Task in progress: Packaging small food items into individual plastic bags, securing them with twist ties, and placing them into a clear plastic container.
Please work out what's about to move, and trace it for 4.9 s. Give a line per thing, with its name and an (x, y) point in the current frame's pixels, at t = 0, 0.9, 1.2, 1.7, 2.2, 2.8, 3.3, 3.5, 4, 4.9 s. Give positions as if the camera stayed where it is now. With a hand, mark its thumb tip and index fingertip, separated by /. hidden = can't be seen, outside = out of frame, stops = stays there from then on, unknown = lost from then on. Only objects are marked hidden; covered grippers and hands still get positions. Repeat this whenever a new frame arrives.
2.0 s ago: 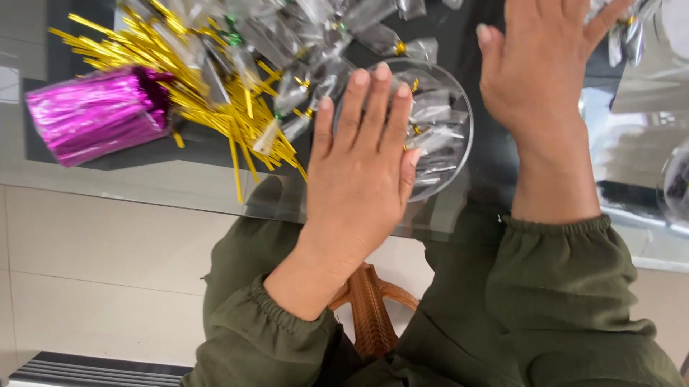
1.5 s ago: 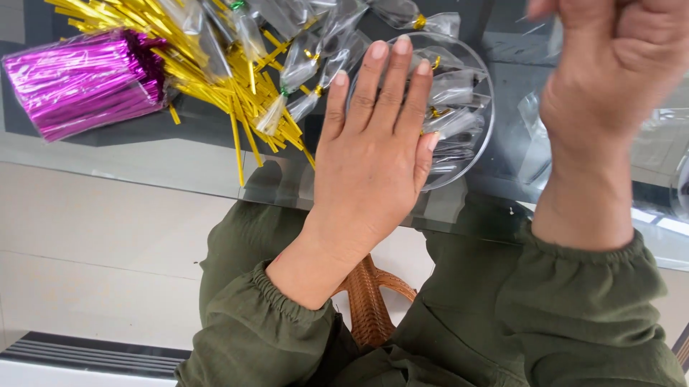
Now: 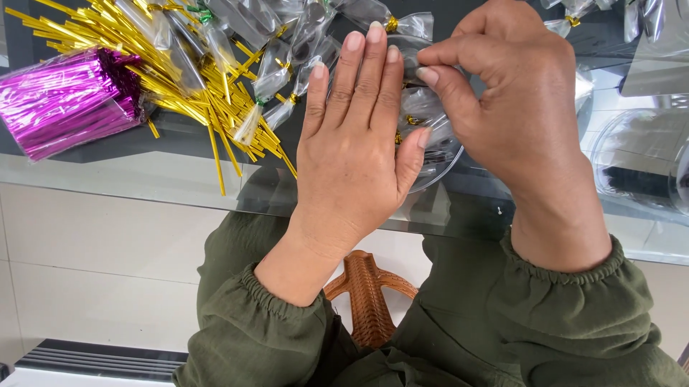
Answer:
clear snack packet with green tie: hidden hidden hidden (424, 35) (399, 96) (412, 114) (408, 106) stops
clear snack packet with gold tie: hidden hidden hidden hidden hidden hidden outside outside (567, 21) (397, 149)
left hand: (427, 127)/(395, 52) (423, 120)/(402, 52) (422, 120)/(402, 54) (422, 119)/(325, 38) (382, 134)/(347, 34) (428, 133)/(411, 65) (422, 134)/(411, 64) (424, 131)/(412, 62) (423, 132)/(417, 57) (376, 124)/(397, 47)

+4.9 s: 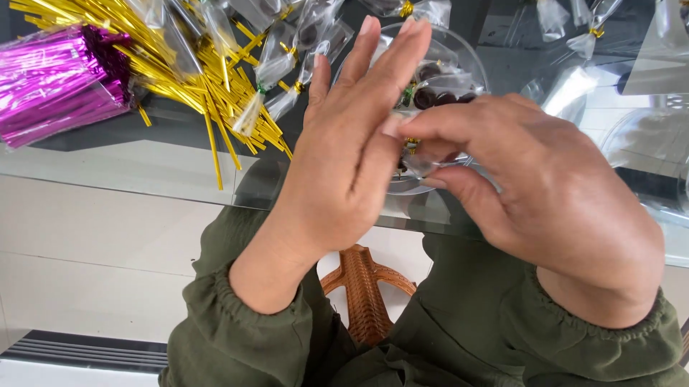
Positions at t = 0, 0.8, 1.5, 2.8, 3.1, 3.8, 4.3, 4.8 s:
clear snack packet with gold tie: (411, 145) (404, 136) (394, 162) (421, 157) stops
clear snack packet with gold tie: hidden hidden hidden (587, 17) (589, 13) (562, 44) (476, 143) (443, 121)
left hand: (391, 118)/(418, 34) (392, 118)/(412, 43) (372, 146)/(426, 66) (406, 139)/(423, 59) (407, 138)/(422, 62) (431, 140)/(437, 61) (464, 159)/(459, 121) (420, 132)/(425, 109)
right hand: (439, 169)/(409, 129) (407, 142)/(437, 194) (439, 163)/(424, 198) outside/(598, 22) (622, 6)/(601, 15) (654, 11)/(646, 21) (569, 128)/(584, 81) (468, 111)/(475, 88)

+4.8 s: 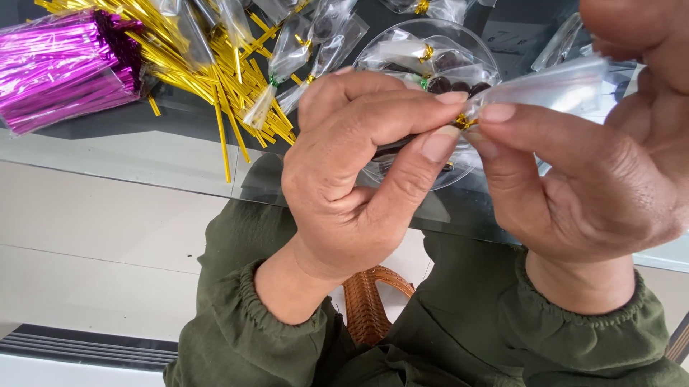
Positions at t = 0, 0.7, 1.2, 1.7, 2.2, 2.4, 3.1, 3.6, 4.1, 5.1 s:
clear snack packet with gold tie: (465, 121) (493, 108) (491, 130) (481, 130) (504, 160) (512, 169) (476, 120) (426, 182) (426, 168) (413, 167)
left hand: (443, 132)/(450, 109) (452, 143)/(472, 106) (468, 142)/(476, 128) (474, 147)/(474, 137) (495, 168)/(488, 169) (505, 178)/(500, 175) (461, 138)/(448, 135) (385, 126)/(387, 52) (391, 170)/(391, 181) (384, 152)/(374, 170)
right hand: (489, 112)/(497, 90) (522, 90)/(549, 84) (520, 111)/(565, 112) (500, 112)/(556, 102) (528, 116)/(601, 53) (527, 113)/(588, 49) (488, 162)/(500, 102) (459, 175)/(454, 171) (467, 160)/(459, 170) (458, 151)/(448, 176)

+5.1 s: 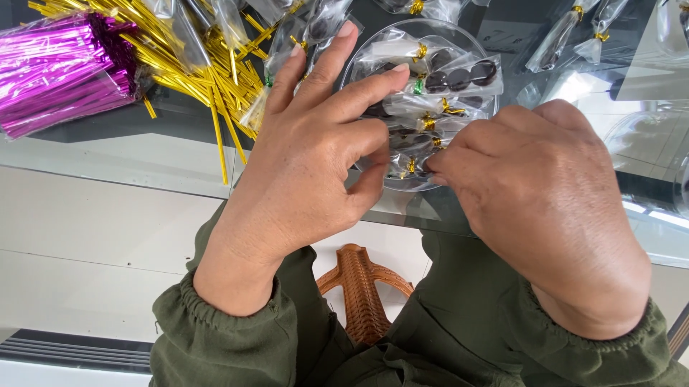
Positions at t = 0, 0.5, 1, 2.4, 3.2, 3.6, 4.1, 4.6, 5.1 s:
clear snack packet with gold tie: (411, 166) (406, 167) hidden (431, 148) stops
left hand: (383, 150)/(373, 169) (377, 156)/(363, 166) (479, 179)/(439, 47) (478, 146)/(448, 53) (469, 163)/(439, 54) (459, 181)/(441, 58) (433, 163)/(422, 61) (391, 163)/(403, 70) (393, 170)/(405, 76)
right hand: (456, 149)/(446, 173) (364, 222)/(397, 60) (384, 162)/(393, 61) (488, 137)/(478, 136) (459, 153)/(449, 68) (453, 161)/(450, 69) (426, 176)/(433, 81) (448, 169)/(439, 71) (400, 197)/(432, 85)

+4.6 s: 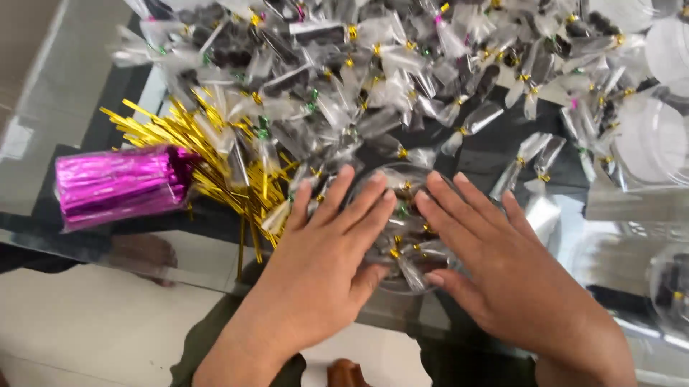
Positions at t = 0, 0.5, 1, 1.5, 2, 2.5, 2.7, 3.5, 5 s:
round clear plastic lid: (661, 140) (661, 140) (661, 140) (661, 140) (661, 140) (661, 140) (661, 140) outside (590, 184)
left hand: (385, 267)/(393, 195) (386, 274)/(394, 200) (390, 241)/(394, 191) (382, 250)/(392, 190) (433, 274)/(437, 192) (428, 258)/(424, 192) (428, 257)/(427, 192) (435, 255)/(428, 189) (443, 261)/(430, 188)
right hand: (434, 275)/(420, 198) (394, 299)/(415, 207) (386, 278)/(398, 204) (413, 281)/(404, 205) (429, 266)/(411, 202) (544, 197)/(572, 140) (654, 154)/outside (595, 132)/(654, 106) (589, 264)/(595, 157)

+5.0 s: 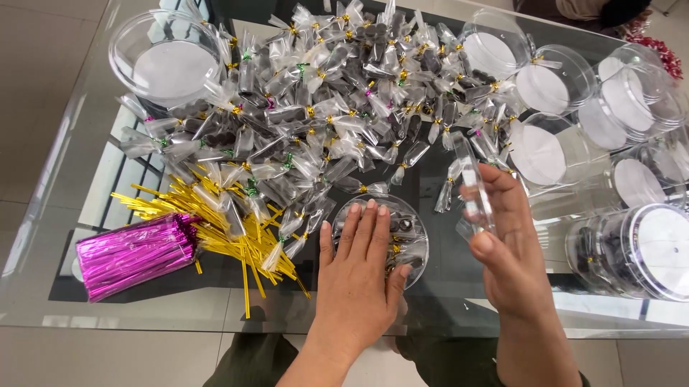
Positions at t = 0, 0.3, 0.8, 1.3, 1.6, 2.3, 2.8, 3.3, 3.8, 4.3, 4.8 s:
round clear plastic container: (380, 243) (380, 243) (380, 243) (380, 243) (380, 243) (373, 245) (391, 252) (396, 238) (379, 241) (380, 227) (375, 220)
round clear plastic lid: (474, 188) (481, 204) (380, 254) (373, 241) (374, 242) (374, 244) (402, 250) (402, 237) (374, 235) (370, 227) (384, 211)
left hand: (405, 262)/(385, 211) (412, 266)/(391, 213) (307, 237)/(313, 212) (329, 238)/(335, 208) (333, 237)/(334, 209) (335, 242)/(330, 218) (344, 262)/(358, 248) (371, 241)/(409, 224) (360, 238)/(399, 213) (352, 226)/(396, 198) (353, 254)/(362, 168)
right hand: (482, 236)/(481, 171) (543, 247)/(468, 179) (383, 327)/(366, 240) (368, 311)/(362, 220) (367, 308)/(361, 220) (370, 302)/(364, 223) (394, 314)/(389, 218) (407, 315)/(396, 210) (376, 309)/(382, 196) (380, 297)/(380, 184) (400, 276)/(401, 170)

